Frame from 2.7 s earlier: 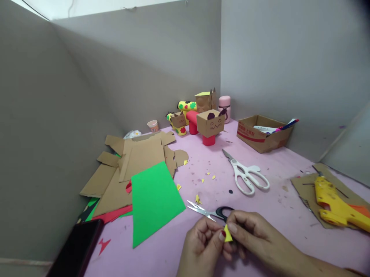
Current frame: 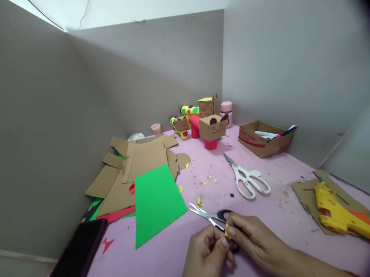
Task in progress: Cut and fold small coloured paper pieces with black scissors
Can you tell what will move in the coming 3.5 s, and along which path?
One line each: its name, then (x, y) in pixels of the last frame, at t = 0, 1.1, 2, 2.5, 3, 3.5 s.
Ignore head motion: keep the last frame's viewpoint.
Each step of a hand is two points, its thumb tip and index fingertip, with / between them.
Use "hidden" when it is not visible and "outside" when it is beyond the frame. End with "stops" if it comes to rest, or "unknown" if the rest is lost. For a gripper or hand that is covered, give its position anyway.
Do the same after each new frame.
small yellow paper piece: (227, 231) (211, 217) (220, 226) (232, 231) (226, 229) (202, 213)
black-handled scissors: (212, 217) (212, 217) (234, 210) (236, 212) (236, 214) (222, 240)
left hand: (231, 234)/(227, 250) (215, 224)/(213, 231) (226, 231)/(219, 239) (228, 231)/(232, 250) (231, 235)/(224, 247) (206, 221)/(204, 229)
right hand: (225, 230)/(233, 246) (229, 215)/(233, 224) (228, 231)/(228, 211) (232, 237)/(231, 213) (230, 236)/(226, 213) (228, 271)/(215, 245)

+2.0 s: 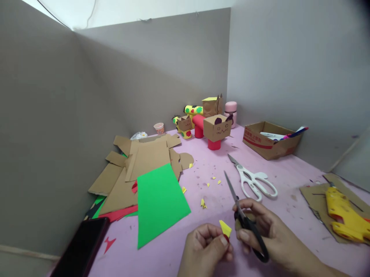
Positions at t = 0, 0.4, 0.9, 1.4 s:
small yellow paper piece: (225, 229) (238, 235) (231, 232) (206, 215)
black-handled scissors: (240, 212) (243, 216) (242, 217) (227, 244)
left hand: (232, 235)/(225, 242) (234, 235)/(238, 255) (238, 239)/(230, 251) (211, 223)/(209, 231)
right hand: (235, 235)/(234, 213) (238, 242)/(237, 216) (236, 240)/(232, 216) (233, 276)/(219, 248)

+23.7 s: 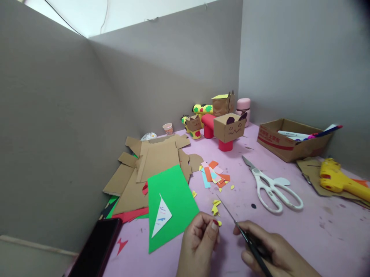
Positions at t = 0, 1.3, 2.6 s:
small yellow paper piece: (219, 223) (233, 236) (246, 247)
black-handled scissors: (244, 235) (253, 234) (256, 223)
left hand: (219, 219)/(218, 232) (237, 238)/(234, 237) (239, 238)/(246, 254)
right hand: (240, 254)/(231, 241) (244, 257)/(237, 237) (240, 243)/(242, 225)

